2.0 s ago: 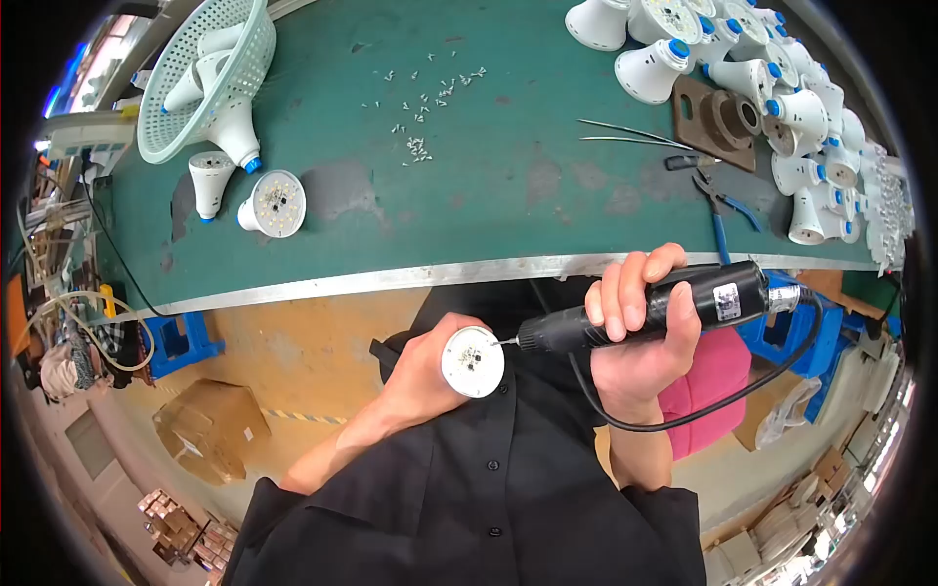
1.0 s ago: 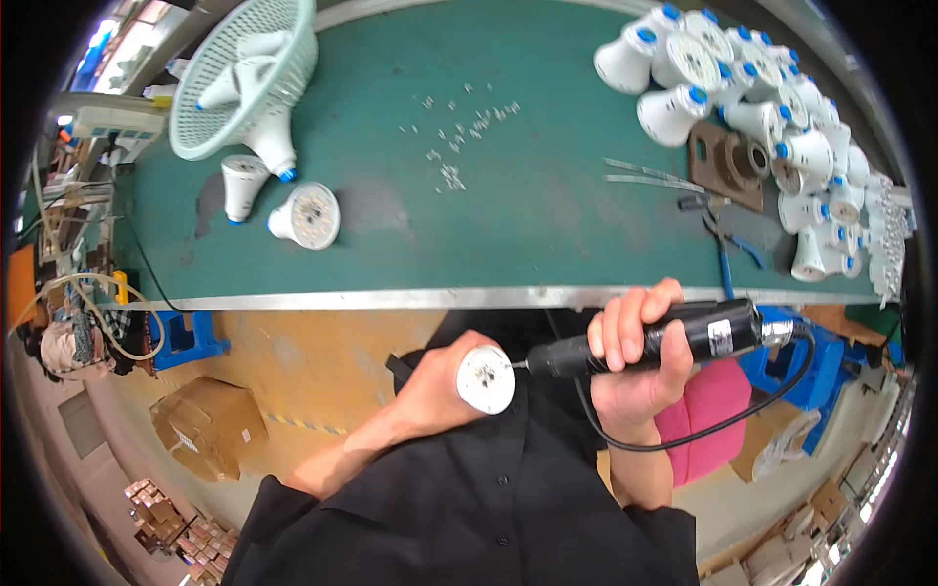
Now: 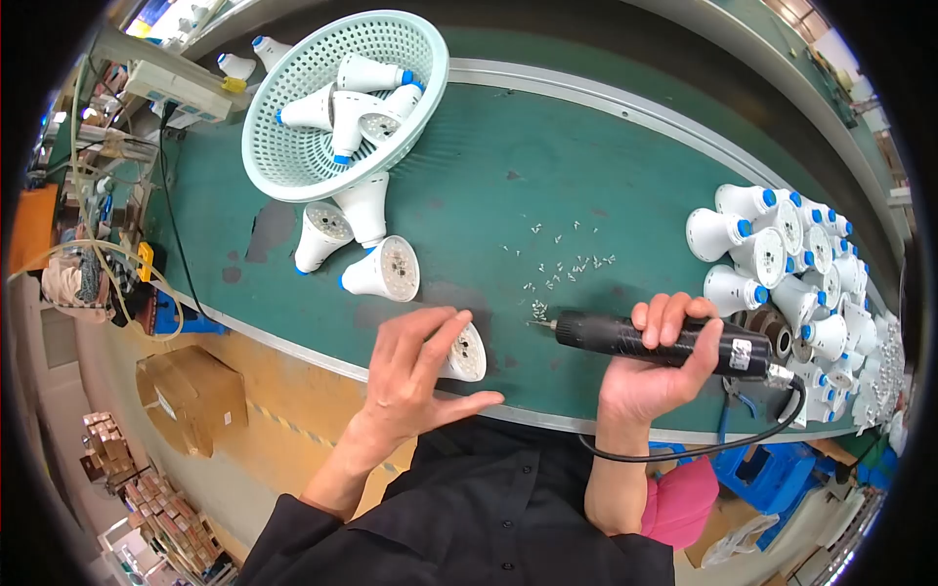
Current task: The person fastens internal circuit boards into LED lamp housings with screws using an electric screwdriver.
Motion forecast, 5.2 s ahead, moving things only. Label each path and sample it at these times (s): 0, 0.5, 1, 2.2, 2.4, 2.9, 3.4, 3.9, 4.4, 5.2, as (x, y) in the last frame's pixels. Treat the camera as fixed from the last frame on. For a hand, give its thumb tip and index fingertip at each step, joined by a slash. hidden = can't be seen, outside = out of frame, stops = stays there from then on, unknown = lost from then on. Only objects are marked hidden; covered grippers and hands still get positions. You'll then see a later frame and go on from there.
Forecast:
black electric screwdriver: (664, 340) (666, 343) (671, 346) (691, 447) (696, 455) (665, 483) (659, 472) (651, 484) (650, 479) (655, 475)
white LED lamp housing with blue cap: (457, 352) (434, 352) (434, 352) (454, 347) (480, 403) (506, 470) stops
left hand: (491, 384)/(468, 315) (511, 360)/(507, 354) (508, 385)/(500, 382) (456, 375)/(432, 323) (503, 423)/(480, 373) (522, 479)/(527, 453) stops
right hand: (721, 327)/(696, 315) (754, 340)/(718, 329) (760, 371)/(729, 372) (755, 479)/(737, 470) (759, 484)/(743, 474) (718, 510)/(698, 492) (710, 490)/(691, 473) (690, 513)/(668, 489) (683, 502)/(671, 482) (693, 502)/(677, 477)

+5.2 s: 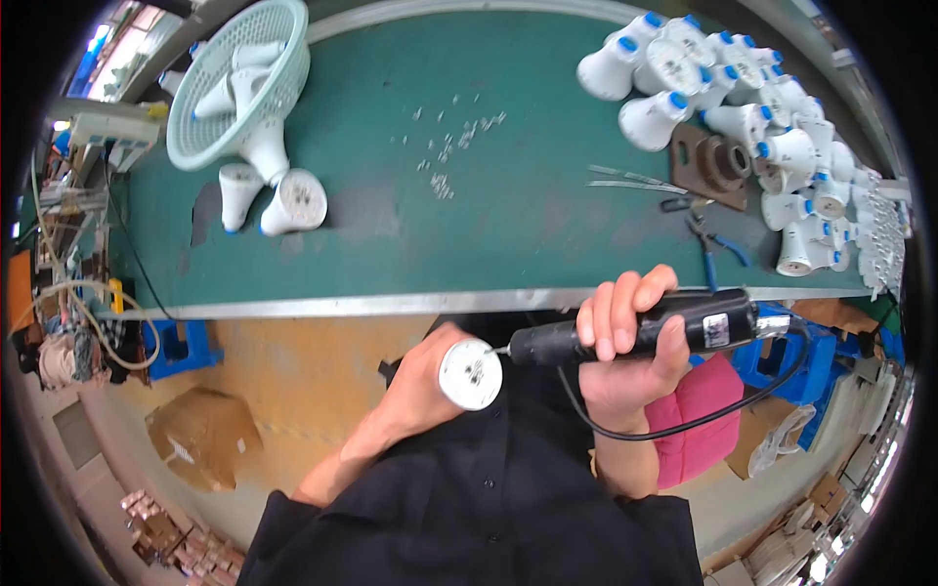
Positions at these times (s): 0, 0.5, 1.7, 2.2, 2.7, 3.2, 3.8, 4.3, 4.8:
black electric screwdriver: (635, 333) (670, 280) (567, 365) (513, 196) (536, 202) stops
white LED lamp housing with blue cap: (471, 374) (409, 299) (329, 158) (330, 189) (520, 222) (796, 180) (780, 158) stops
metal tweezers: (638, 182) (638, 182) (638, 182) (638, 182) (638, 182) (638, 182) (660, 194) (713, 175) (727, 135)
left hand: (482, 376)/(479, 351) (489, 325)/(453, 288) (400, 188)/(380, 114) (411, 224)/(400, 154) (540, 311)/(561, 260) (626, 252)/(630, 187) (624, 198)/(628, 191) (692, 181)/(699, 171) (712, 137)/(724, 133)
right hand: (681, 324)/(647, 301) (740, 261)/(714, 255) (557, 348)/(552, 297) (531, 228)/(514, 208) (563, 296)/(556, 173) (796, 190)/(812, 148) (769, 169)/(796, 137) (785, 174)/(789, 135) (784, 237)/(814, 202)

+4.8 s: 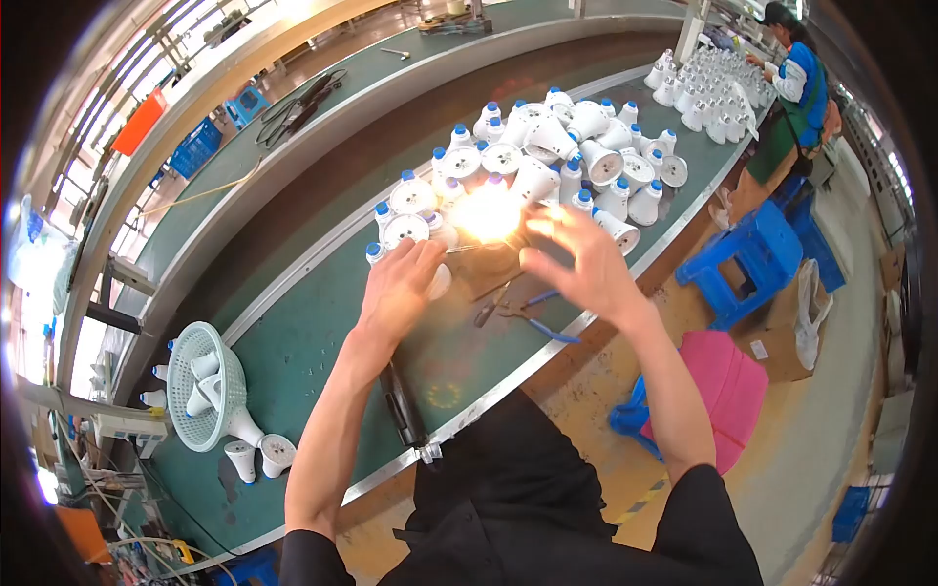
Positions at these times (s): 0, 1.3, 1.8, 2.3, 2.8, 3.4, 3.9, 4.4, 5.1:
metal tweezers: (451, 251) (450, 257) (454, 260) (450, 255) (445, 310) (447, 326) stops
blue-handled cutting pliers: (529, 314) (515, 288) (513, 305) (515, 288) (500, 328) (491, 334) stops
left hand: (436, 269)/(438, 259) (430, 276)/(437, 265) (424, 282)/(433, 266) (424, 279)/(431, 264) (426, 317)/(425, 309) (402, 373)/(397, 359) (360, 419)/(363, 413) stops
right hand: (531, 270)/(537, 215) (495, 285)/(507, 254) (504, 318)/(513, 291) (495, 290)/(509, 260) (503, 343)/(506, 311) (494, 252)/(505, 228) (495, 249)/(502, 221) (491, 249)/(495, 221) (496, 253)/(502, 227)

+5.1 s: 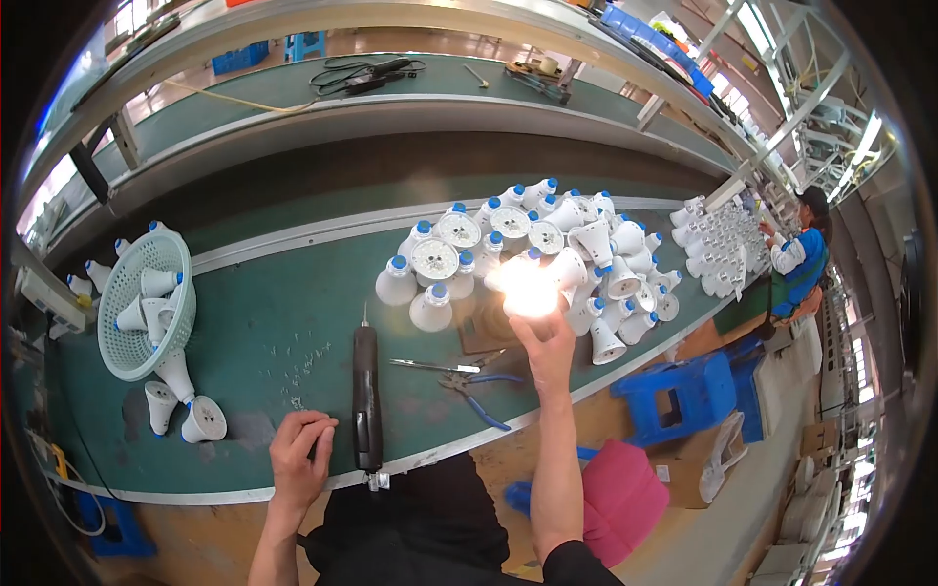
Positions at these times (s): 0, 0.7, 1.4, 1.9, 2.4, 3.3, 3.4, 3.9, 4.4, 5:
white LED lamp housing with blue cap: (529, 292) (531, 292) (531, 289) (530, 292) (531, 292) (529, 294) (530, 293) (657, 329) (670, 333) (665, 317)
right hand: (515, 322)/(528, 301) (515, 320)/(527, 301) (515, 317)/(523, 301) (516, 319)/(527, 301) (515, 320)/(528, 299) (510, 315)/(526, 291) (512, 313)/(530, 288) (639, 336)/(656, 334) (667, 344)/(682, 334) (690, 305)/(691, 303)

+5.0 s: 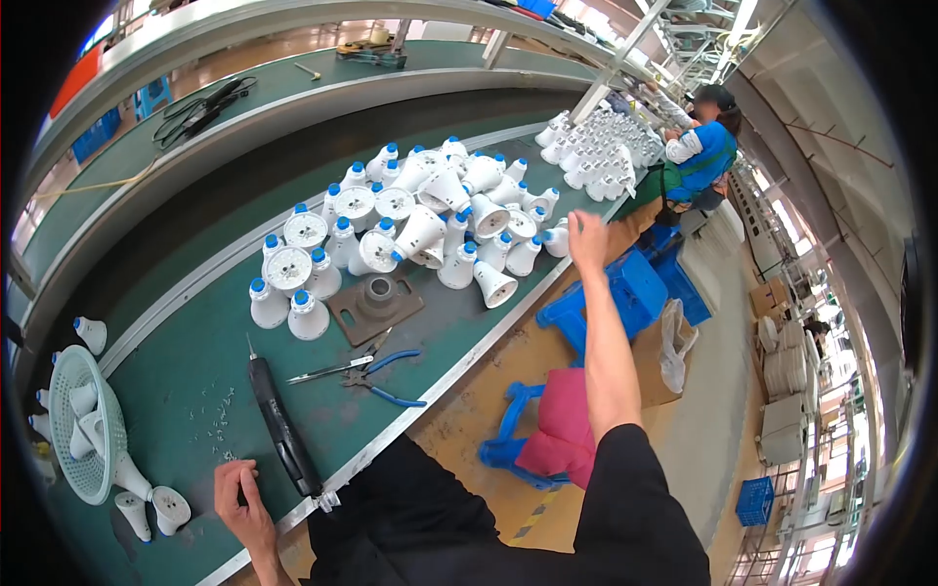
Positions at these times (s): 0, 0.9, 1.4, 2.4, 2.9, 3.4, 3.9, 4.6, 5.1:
black electric screwdriver: (281, 428) (281, 428) (281, 428) (280, 430) (375, 416) (378, 437) (393, 407) (381, 413) (374, 416)
left hand: (244, 469)/(250, 468) (244, 465)/(247, 461) (208, 517)/(206, 513) (234, 457)/(212, 425) (223, 447)/(222, 438) (220, 451)/(219, 437) (284, 481)/(273, 468) (299, 485)/(286, 479) (298, 488)/(287, 486)
right hand: (574, 217)/(575, 215) (558, 228)/(561, 218) (586, 213)/(582, 214) (288, 444)/(273, 437) (338, 424)/(352, 378) (330, 444)/(335, 412) (400, 375)/(389, 370) (381, 383)/(372, 379) (376, 381)/(370, 386)

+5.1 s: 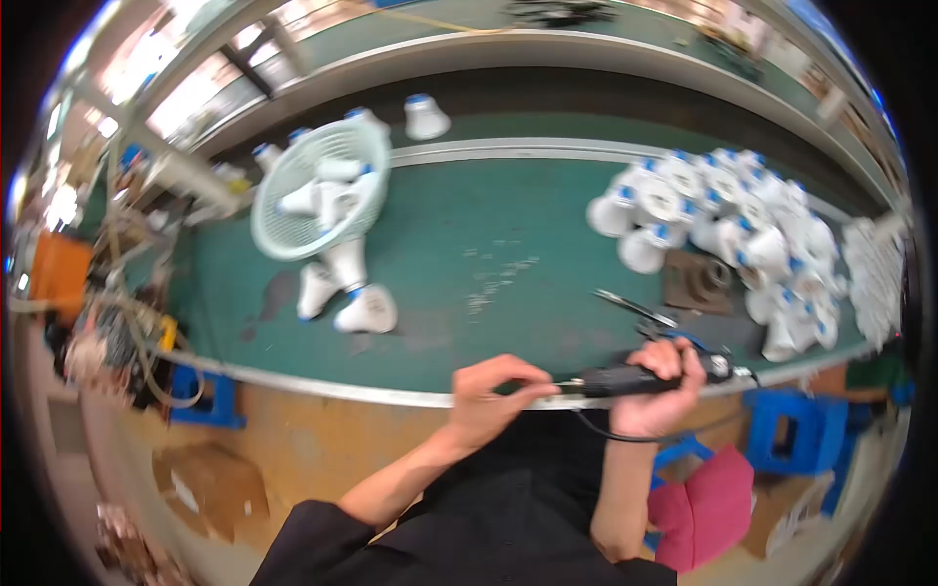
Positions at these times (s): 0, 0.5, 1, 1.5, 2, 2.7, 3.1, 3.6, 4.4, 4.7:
black electric screwdriver: (657, 377) (654, 367) (656, 375) (638, 410) (598, 412) (589, 408) (585, 413) (592, 414) (587, 412) (620, 378)
white LED lamp housing with blue cap: (368, 311) (368, 311) (430, 382) (494, 453) (501, 472) (502, 475) (501, 476) (501, 476) (499, 476) (449, 427)
left hand: (549, 388)/(542, 380) (375, 344)/(351, 294) (433, 410)/(425, 329) (492, 455)/(512, 425) (495, 468)/(515, 456) (499, 469)/(509, 464) (500, 467)/(516, 463) (498, 470)/(515, 467) (496, 467)/(519, 466) (448, 425)/(462, 403)
right hand: (692, 350)/(684, 350) (691, 345)/(683, 336) (700, 353)/(692, 337) (691, 397)/(683, 376) (625, 415)/(623, 385) (598, 414)/(600, 386) (574, 418)/(590, 392) (587, 413)/(600, 398) (589, 423)/(591, 399) (667, 364)/(656, 347)

